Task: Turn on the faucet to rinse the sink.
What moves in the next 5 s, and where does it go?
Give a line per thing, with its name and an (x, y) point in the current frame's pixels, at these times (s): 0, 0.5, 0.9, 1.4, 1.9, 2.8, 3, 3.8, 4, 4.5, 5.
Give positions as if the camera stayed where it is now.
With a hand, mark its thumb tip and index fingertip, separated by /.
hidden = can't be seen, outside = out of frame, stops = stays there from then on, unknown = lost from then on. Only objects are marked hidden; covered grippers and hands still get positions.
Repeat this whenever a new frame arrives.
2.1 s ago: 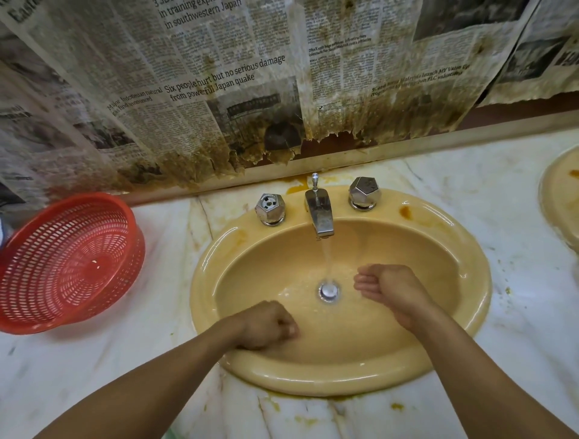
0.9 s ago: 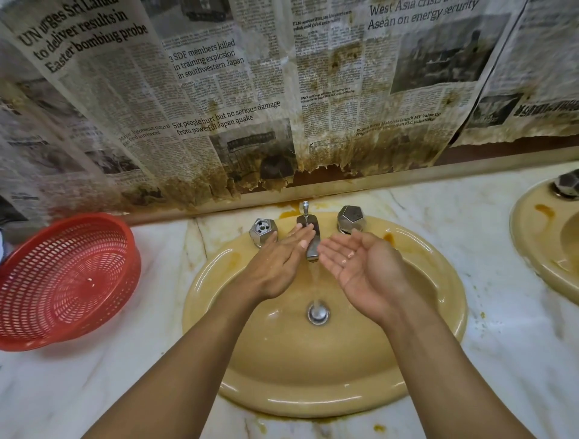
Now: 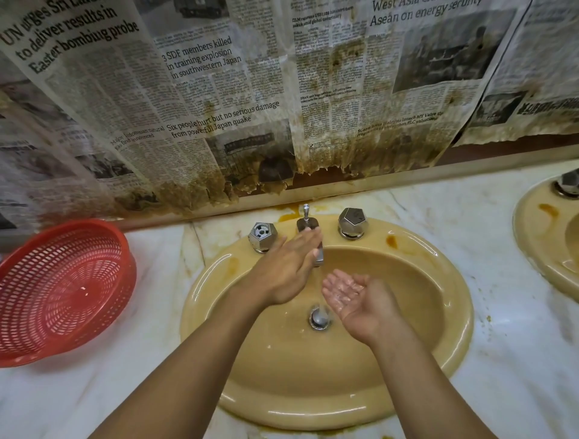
left hand: (315, 249)/(321, 231) (301, 230)/(313, 225) (302, 215)/(314, 223) (291, 226)/(301, 225) (288, 225)/(300, 227) (279, 240)/(306, 242) (284, 234)/(311, 237) (283, 233)/(307, 245) (276, 223)/(291, 229) (292, 201)/(319, 216) (283, 220)/(296, 220)
right hand: (350, 278)/(329, 276) (353, 265)/(337, 265) (348, 271)/(327, 270) (354, 261)/(336, 262) (352, 250)/(333, 248) (344, 277)/(323, 275) (353, 248)/(331, 249) (343, 276)/(322, 277) (353, 251)/(330, 253) (346, 267)/(326, 274) (340, 231)/(320, 238)

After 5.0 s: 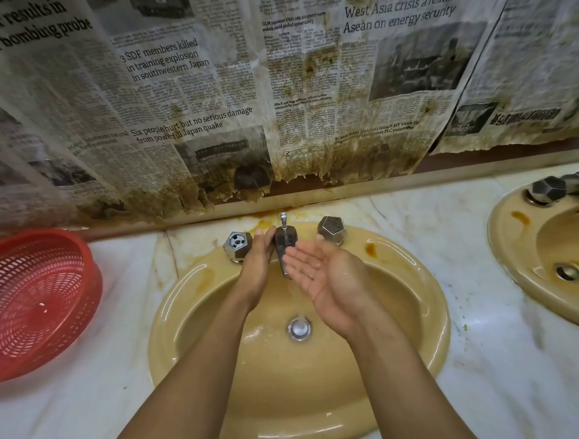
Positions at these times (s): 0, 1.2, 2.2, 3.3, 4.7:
left hand: (259, 229)/(274, 229) (279, 290)/(302, 282) (270, 280)/(292, 278) (261, 290)/(288, 288) (267, 286)/(291, 285)
right hand: (315, 243)/(295, 249) (383, 292)/(361, 296) (309, 222)/(288, 228) (302, 197)/(278, 222) (333, 237)/(302, 248)

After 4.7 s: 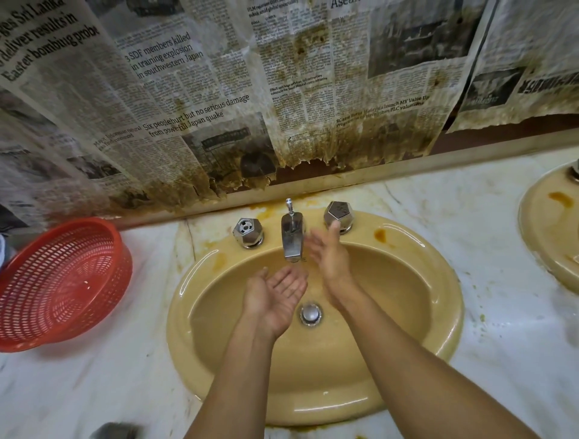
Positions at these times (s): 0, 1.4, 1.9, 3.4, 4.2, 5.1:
left hand: (271, 269)/(295, 269) (227, 239)/(233, 238) (252, 258)/(238, 219) (236, 263)/(224, 242) (266, 236)/(247, 226) (264, 236)/(248, 228)
right hand: (335, 221)/(307, 233) (328, 253)/(306, 252) (325, 239)/(310, 239) (310, 230)/(290, 231) (326, 263)/(309, 265) (265, 205)/(259, 212)

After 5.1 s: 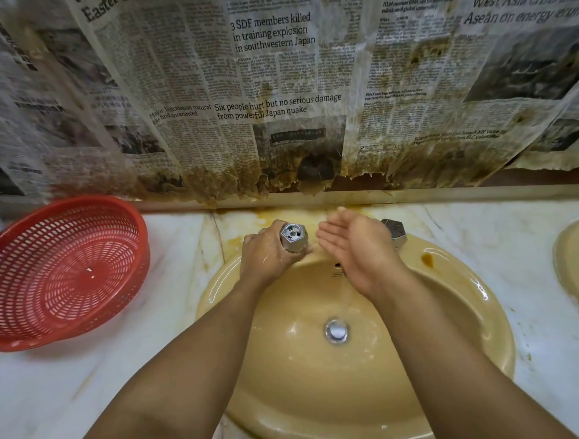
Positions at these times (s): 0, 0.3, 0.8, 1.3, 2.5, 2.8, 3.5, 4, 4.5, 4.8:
left hand: (314, 245)/(291, 233) (312, 244)/(288, 226) (279, 261)/(268, 235) (292, 232)/(301, 223) (291, 259)/(277, 221) (290, 267)/(276, 235) (249, 289)/(253, 257) (241, 304)/(243, 277) (246, 304)/(246, 264) (243, 301)/(241, 262)
right hand: (338, 215)/(325, 221) (385, 279)/(368, 274) (394, 278)/(373, 273) (360, 219)/(343, 218) (379, 264)/(360, 262) (316, 230)/(304, 230) (317, 277)/(297, 276) (361, 305)/(340, 298) (282, 265)/(265, 264) (342, 290)/(322, 287)

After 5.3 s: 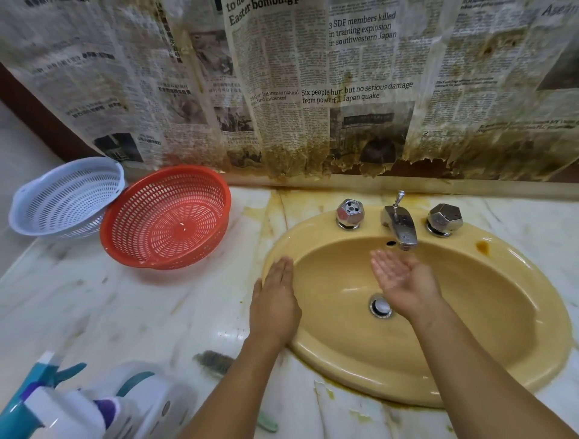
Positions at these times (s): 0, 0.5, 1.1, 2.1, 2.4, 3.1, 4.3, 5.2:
left hand: (282, 290)/(285, 253) (304, 267)/(302, 229) (322, 252)/(322, 218) (283, 298)/(287, 254) (291, 284)/(290, 243) (298, 317)/(287, 287) (339, 384)/(324, 344) (337, 386)/(327, 337)
right hand: (396, 256)/(379, 252) (402, 263)/(383, 260) (352, 239)/(335, 237) (411, 265)/(396, 256) (414, 262)/(402, 256) (325, 281)/(315, 289) (359, 324)/(348, 332) (408, 264)/(396, 258)

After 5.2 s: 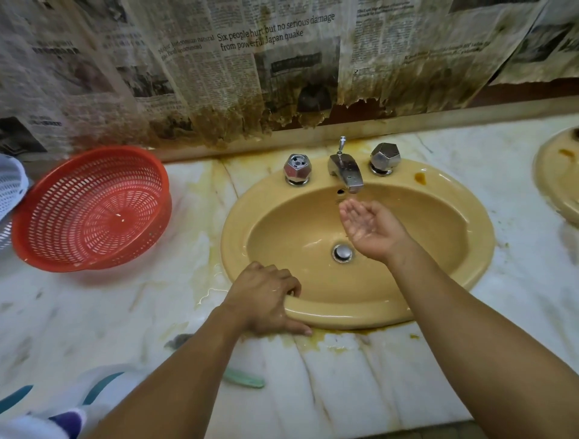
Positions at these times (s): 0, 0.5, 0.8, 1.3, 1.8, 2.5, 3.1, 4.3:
left hand: (311, 330)/(296, 290) (356, 331)/(330, 311) (380, 333)/(348, 305) (357, 332)/(331, 297) (341, 208)/(360, 211) (372, 229)/(388, 245) (298, 245)/(312, 248) (355, 202)/(363, 197)
right hand: (357, 205)/(345, 202) (369, 274)/(353, 288) (429, 271)/(414, 293) (458, 269)/(444, 267) (485, 302)/(474, 285) (378, 288)/(434, 299) (381, 297)/(432, 297) (461, 277)/(504, 262)

